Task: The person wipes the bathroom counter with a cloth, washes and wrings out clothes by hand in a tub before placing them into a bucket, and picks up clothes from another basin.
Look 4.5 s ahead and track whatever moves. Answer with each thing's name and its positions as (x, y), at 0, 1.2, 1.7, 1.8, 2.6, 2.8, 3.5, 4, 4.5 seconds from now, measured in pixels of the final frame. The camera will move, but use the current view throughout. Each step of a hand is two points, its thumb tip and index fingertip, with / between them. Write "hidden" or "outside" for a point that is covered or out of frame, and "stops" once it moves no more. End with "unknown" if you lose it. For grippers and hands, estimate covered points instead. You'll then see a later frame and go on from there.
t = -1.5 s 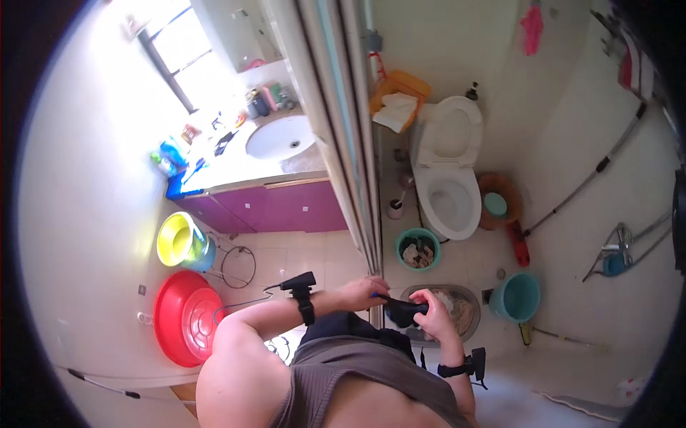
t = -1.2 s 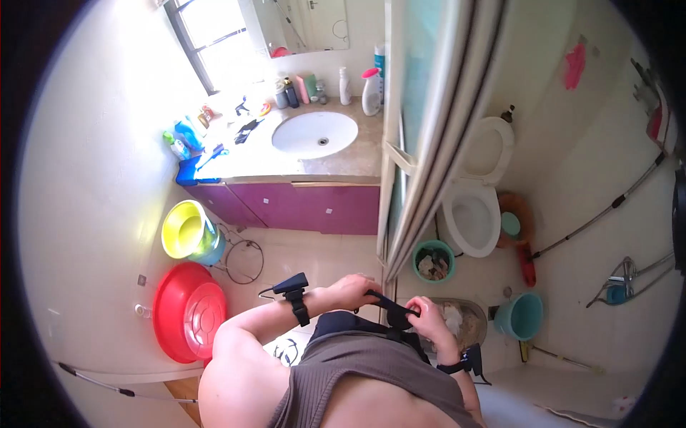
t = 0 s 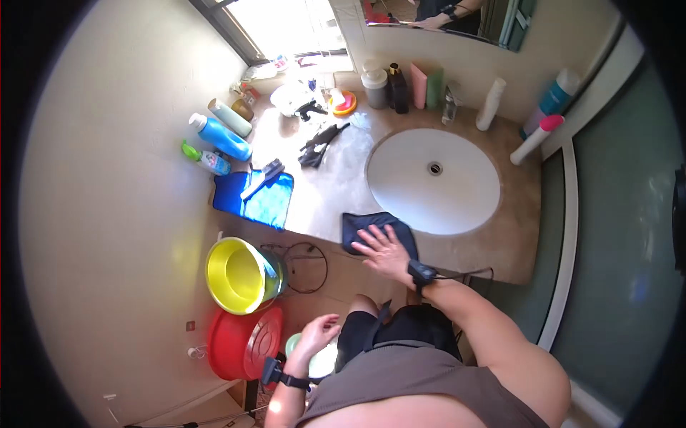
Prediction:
dark cleaning cloth: (375, 233) (491, 242) (523, 198) (516, 222) (343, 213) (342, 217) (342, 217) hidden hidden
left hand: (338, 325)/(336, 314) (332, 240)/(337, 236) (372, 282)/(374, 275) (373, 286)/(375, 279) (316, 284)/(323, 277) (338, 289)/(346, 281) outside outside/(522, 427) (535, 395)/(532, 391)
right hand: (366, 260)/(356, 240) (478, 233)/(499, 223) (520, 193)/(537, 189) (504, 216)/(522, 209) (332, 241)/(337, 223) (395, 320)/(402, 314) outside outside (604, 416)/(605, 409)

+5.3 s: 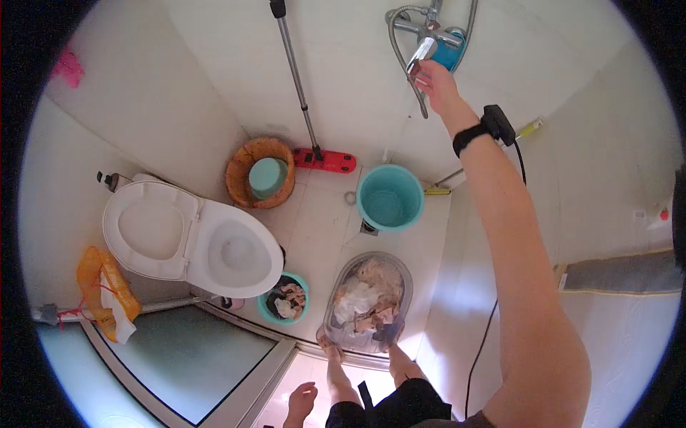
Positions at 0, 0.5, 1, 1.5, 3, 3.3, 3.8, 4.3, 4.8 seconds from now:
beige patterned garment: (378, 273) (378, 273) (380, 274) (377, 273) (383, 285) (388, 295) stops
tan underwear: (376, 318) (376, 318) (376, 318) (376, 318) (376, 318) (371, 320) (396, 290) (387, 274) (388, 281)
left hand: (315, 386)/(313, 382) (334, 334)/(335, 327) (372, 283)/(369, 270) (375, 279)/(376, 267) (373, 278)/(377, 271) (368, 289)/(374, 280) (372, 294)/(375, 279) (379, 280)/(382, 269) (379, 264)/(381, 269)
right hand: (419, 60)/(416, 60) (412, 327)/(410, 325) (389, 290)/(396, 276) (380, 278)/(382, 268) (381, 280)/(379, 271) (381, 313)/(379, 305) (401, 285)/(400, 279) (382, 284)/(381, 274) (391, 277)/(389, 272)

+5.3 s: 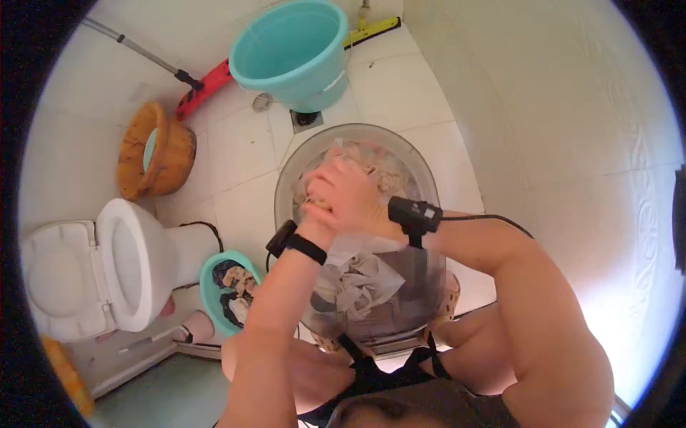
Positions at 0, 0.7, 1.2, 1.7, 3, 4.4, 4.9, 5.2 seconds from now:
tan underwear: (323, 196) (366, 184) (384, 180) (401, 221) (363, 159) (358, 179) (328, 155) (262, 60)
large cream-white garment: (375, 243) (375, 243) (333, 223) (347, 219) (343, 230) stops
left hand: (356, 163)/(376, 162) (359, 139)/(360, 146) (380, 240)/(381, 209) (343, 192)/(339, 179) (367, 175)/(383, 157) (368, 169)/(356, 173) (296, 124)/(289, 128) (225, 21)/(216, 31)
right hand: (317, 204)/(314, 190) (377, 201)/(357, 177) (398, 218)/(392, 195) (403, 245)/(401, 236) (373, 141)/(342, 121) (347, 142)/(331, 152) (362, 144)/(357, 154) (380, 186)/(371, 172)

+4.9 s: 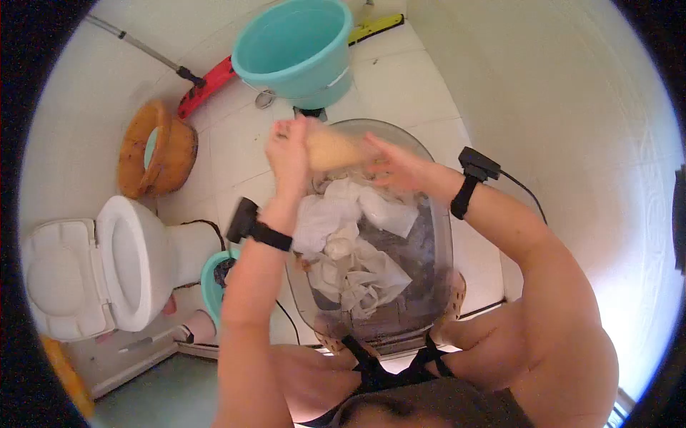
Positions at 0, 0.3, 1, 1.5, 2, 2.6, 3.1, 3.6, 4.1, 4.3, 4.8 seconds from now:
tan underwear: (334, 148) (268, 47) hidden hidden hidden hidden hidden hidden hidden hidden hidden
light gray garment: (372, 278) (372, 278) (375, 284) (415, 234) (415, 240) (320, 165) (360, 200) (402, 231) (363, 192) (351, 180) (370, 204)
large cream-white garment: (354, 219) (354, 219) (344, 225) (344, 240) (349, 235) (345, 254) stops
left hand: (302, 115)/(294, 121) (230, 9)/(220, 22) (347, 204)/(345, 171) (325, 189)/(320, 174) (362, 215)/(368, 195) (335, 168)/(355, 165) (362, 182)/(368, 179) (364, 219)/(364, 193) (342, 158)/(390, 168) (351, 178)/(370, 165) (393, 194)/(390, 199)
right hand: (370, 137)/(364, 148) (386, 182)/(377, 167) (368, 281)/(349, 274) (417, 222)/(400, 207) (420, 237)/(417, 229) (320, 206)/(308, 182) (356, 184)/(360, 177) (414, 242)/(415, 238) (356, 186)/(351, 156) (348, 171)/(337, 145) (337, 188)/(339, 179)

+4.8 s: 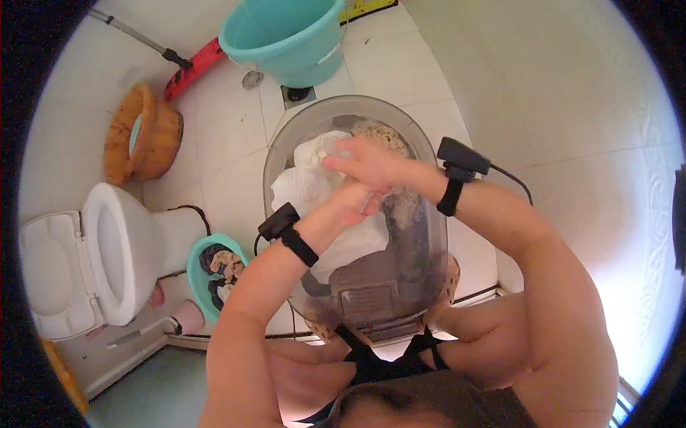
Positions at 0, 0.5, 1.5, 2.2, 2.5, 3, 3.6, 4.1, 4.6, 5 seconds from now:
light gray garment: (362, 182) (286, 111) hidden hidden hidden hidden (281, 39) stops
small white ribbed garment: (298, 189) (298, 189) (384, 203) (362, 194) (345, 199) (367, 192) (360, 171) (358, 161) (337, 179) (352, 146)
large cream-white garment: (352, 238) (352, 238) (332, 213) (311, 218) (345, 230) stops
left hand: (387, 172)/(384, 177) (298, 134)/(293, 127) (340, 187)/(334, 149) (278, 159)/(271, 149) (313, 202)/(313, 189) (338, 182)/(329, 169) (351, 175)/(348, 155) (347, 145)/(351, 139) (322, 144)/(339, 138) (354, 161)/(344, 134)
right hand: (327, 164)/(329, 155) (385, 106)/(368, 107) (437, 222)/(417, 214) (440, 217)/(426, 200) (377, 202)/(369, 180) (375, 187)/(373, 168) (385, 177)/(370, 158) (356, 148)/(351, 132) (321, 162)/(317, 145) (370, 161)/(362, 146)

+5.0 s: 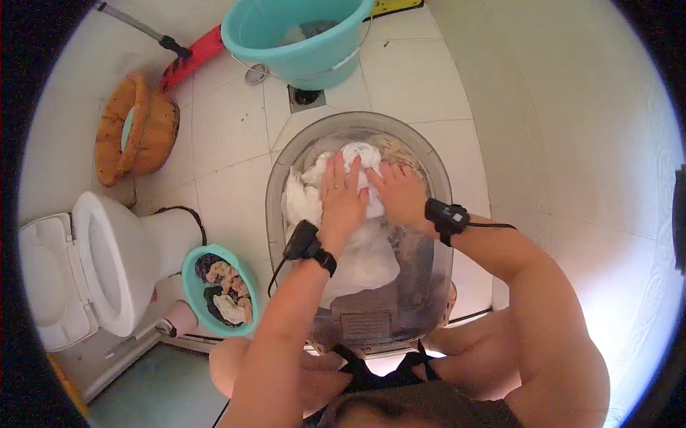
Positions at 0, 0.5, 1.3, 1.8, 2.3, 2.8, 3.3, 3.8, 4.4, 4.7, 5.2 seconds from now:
small white ribbed garment: (364, 171) (358, 172) (355, 156) (367, 180) (345, 130) (289, 38) stops
large cream-white garment: (361, 257) (361, 257) (361, 257) (361, 257) (361, 257) (334, 240) (256, 230) (320, 216) (345, 221) (350, 215) (359, 216)
left hand: (365, 186)/(356, 156) (359, 179)/(349, 167) (316, 168)/(365, 151) (392, 193)/(397, 192) (359, 197)/(344, 148) (313, 231)/(314, 202) (212, 258)/(205, 182) (284, 206)/(276, 169) (336, 182)/(329, 156) (346, 195)/(331, 162) (318, 237)/(315, 220)
right hand: (382, 186)/(374, 169) (383, 169)/(365, 151) (378, 126)/(344, 147) (347, 173)/(345, 162) (302, 130)/(313, 101) (343, 196)/(319, 157) (308, 233)/(288, 178) (360, 198)/(345, 151) (349, 183)/(342, 171) (353, 167)/(353, 159) (387, 181)/(374, 149)

